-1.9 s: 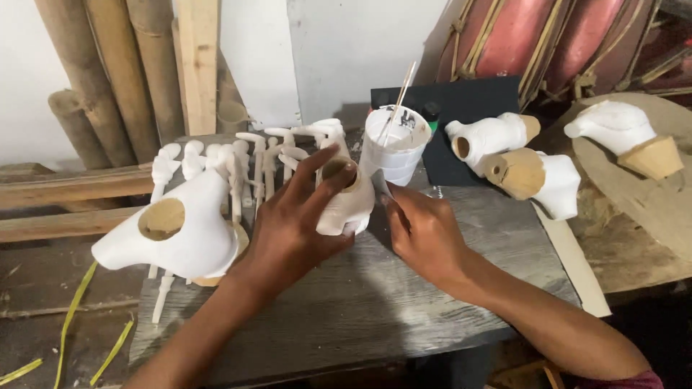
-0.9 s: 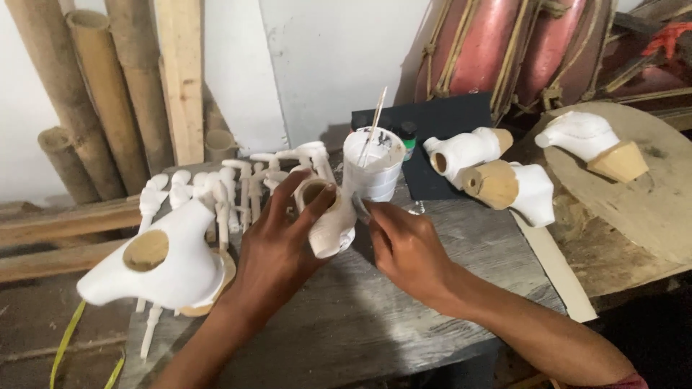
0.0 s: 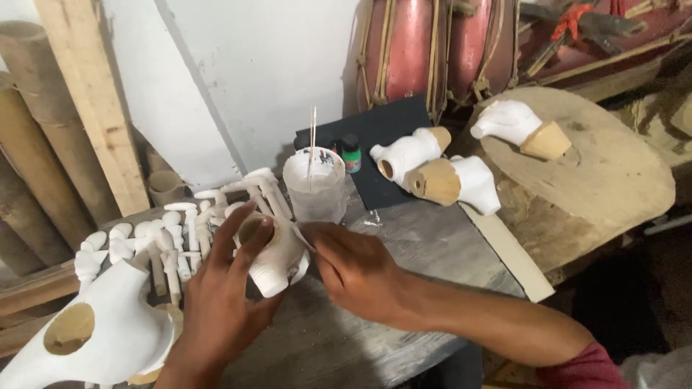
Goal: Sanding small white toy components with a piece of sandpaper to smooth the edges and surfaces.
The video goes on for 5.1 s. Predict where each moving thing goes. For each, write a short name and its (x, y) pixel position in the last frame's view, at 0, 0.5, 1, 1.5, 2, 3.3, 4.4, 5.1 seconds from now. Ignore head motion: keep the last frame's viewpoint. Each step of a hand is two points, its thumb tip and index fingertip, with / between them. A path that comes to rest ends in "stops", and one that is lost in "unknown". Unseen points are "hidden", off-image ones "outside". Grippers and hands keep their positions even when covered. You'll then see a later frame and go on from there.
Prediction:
left hand: (276, 296)/(270, 225) (280, 288)/(271, 223) (280, 283)/(271, 224) (284, 286)/(271, 225) (289, 273)/(271, 224) (291, 272)/(273, 223) (295, 272)/(273, 222) (298, 271)/(274, 223)
right hand: (321, 250)/(301, 231) (320, 245)/(305, 234) (322, 245)/(303, 233) (320, 252)/(300, 234) (316, 241)/(298, 233) (311, 243)/(297, 242) (309, 234)/(308, 234) (309, 244)/(301, 241)

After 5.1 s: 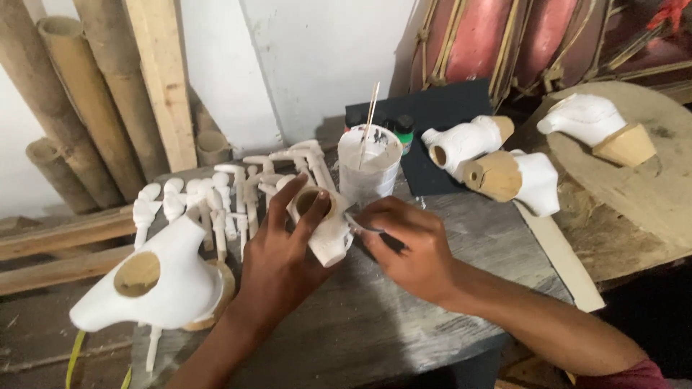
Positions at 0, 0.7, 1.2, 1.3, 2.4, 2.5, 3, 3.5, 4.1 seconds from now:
small gray sandpaper piece: (362, 225) (362, 237) (362, 236) (363, 242) (362, 227) (366, 233) (357, 231) (364, 226) (370, 218)
left hand: (342, 249)/(327, 199) (334, 250)/(327, 199) (332, 252)/(326, 199) (331, 256)/(325, 198) (325, 255)/(326, 199) (330, 249)/(325, 198) (326, 252)/(324, 199) (330, 258)/(323, 199) (333, 256)/(323, 200)
right hand: (362, 226)/(355, 222) (354, 239)/(352, 232) (363, 237)/(357, 233) (356, 241)/(358, 243) (356, 233)/(367, 233) (360, 236)/(368, 235) (355, 237)/(356, 234) (360, 230)/(365, 229) (368, 229)/(356, 211)

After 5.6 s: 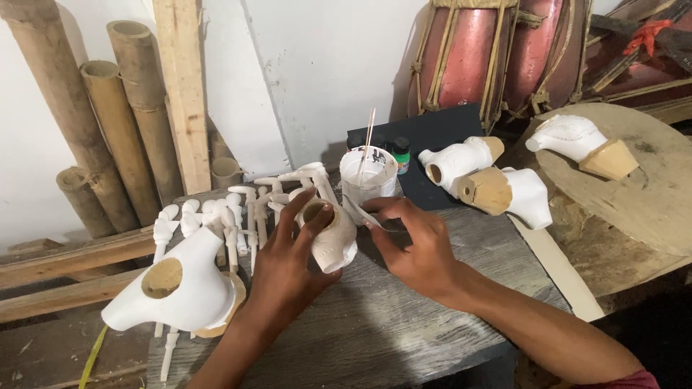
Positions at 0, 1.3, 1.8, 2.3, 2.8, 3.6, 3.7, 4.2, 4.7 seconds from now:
white wooden puppet torso: (333, 234) (325, 236) (325, 236) (322, 237) (325, 237) (323, 234) (325, 236) (319, 236) (328, 235)
small gray sandpaper piece: (362, 213) (346, 225) (347, 221) (344, 260) (349, 250) (348, 247) (350, 231) (345, 232) (344, 220)
left hand: (338, 275)/(329, 213) (342, 255)/(328, 215) (333, 262)/(332, 212) (319, 263)/(327, 211) (321, 266)/(329, 216) (331, 257)/(326, 212) stops
right hand: (369, 224)/(378, 221) (381, 242)/(345, 217) (365, 226)/(342, 215) (357, 264)/(342, 244) (363, 254)/(347, 234) (379, 255)/(347, 234) (367, 240)/(348, 227) (362, 235)/(340, 227) (371, 230)/(344, 217)

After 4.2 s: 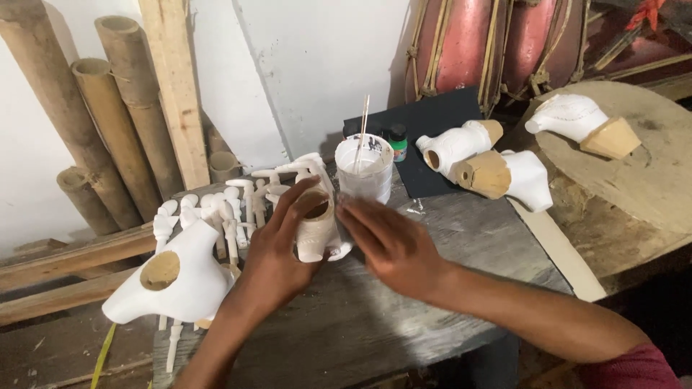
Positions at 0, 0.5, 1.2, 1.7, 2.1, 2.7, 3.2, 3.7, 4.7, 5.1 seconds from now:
white wooden puppet torso: (316, 224) (325, 223) (329, 231) stops
small gray sandpaper piece: (342, 219) (341, 207) (351, 209) (350, 233) (349, 214) (352, 228) (348, 214) (352, 228) (336, 193) (350, 219)
left hand: (331, 252)/(330, 196) (329, 249)/(326, 197) (314, 256)/(329, 201) (319, 252)/(325, 193) (314, 259)/(330, 196) (306, 268)/(331, 199) (338, 266)/(333, 204) stops
right hand: (360, 222)/(337, 214) (369, 217)/(341, 204) (358, 221)/(344, 198) (367, 237)/(344, 220) (365, 226)/(343, 203) (367, 231)/(345, 213) (365, 228)/(344, 204) (368, 228)/(345, 211) (362, 209)/(332, 192) (370, 228)/(344, 205)

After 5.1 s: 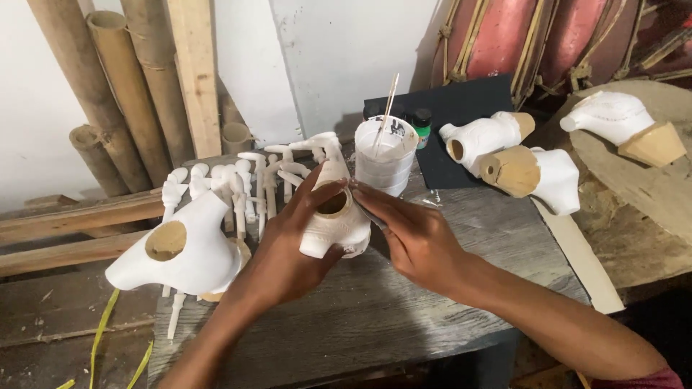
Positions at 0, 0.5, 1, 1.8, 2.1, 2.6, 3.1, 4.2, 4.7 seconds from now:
small gray sandpaper piece: (365, 207) (372, 206) (372, 201) (376, 200) (373, 202) (376, 200) (377, 196) (374, 202) (375, 204)
right hand: (385, 219)/(361, 192) (379, 222)/(364, 191) (382, 208)/(365, 193) (386, 205)/(366, 192) (387, 206)/(368, 193) (392, 202)/(373, 184) (392, 200)/(373, 182) (391, 214)/(381, 208) (385, 221)/(367, 199)

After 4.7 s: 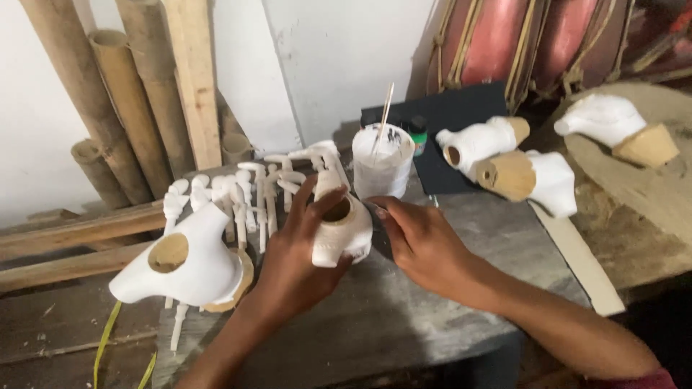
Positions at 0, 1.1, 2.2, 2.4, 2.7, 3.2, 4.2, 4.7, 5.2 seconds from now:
right hand: (384, 225)/(366, 204) (385, 221)/(370, 202) (385, 209)/(361, 206) (389, 205)/(367, 195) (391, 200)/(370, 203) (388, 202)/(370, 201) (387, 201)/(366, 198) (382, 211)/(359, 203) (382, 212)/(360, 200)

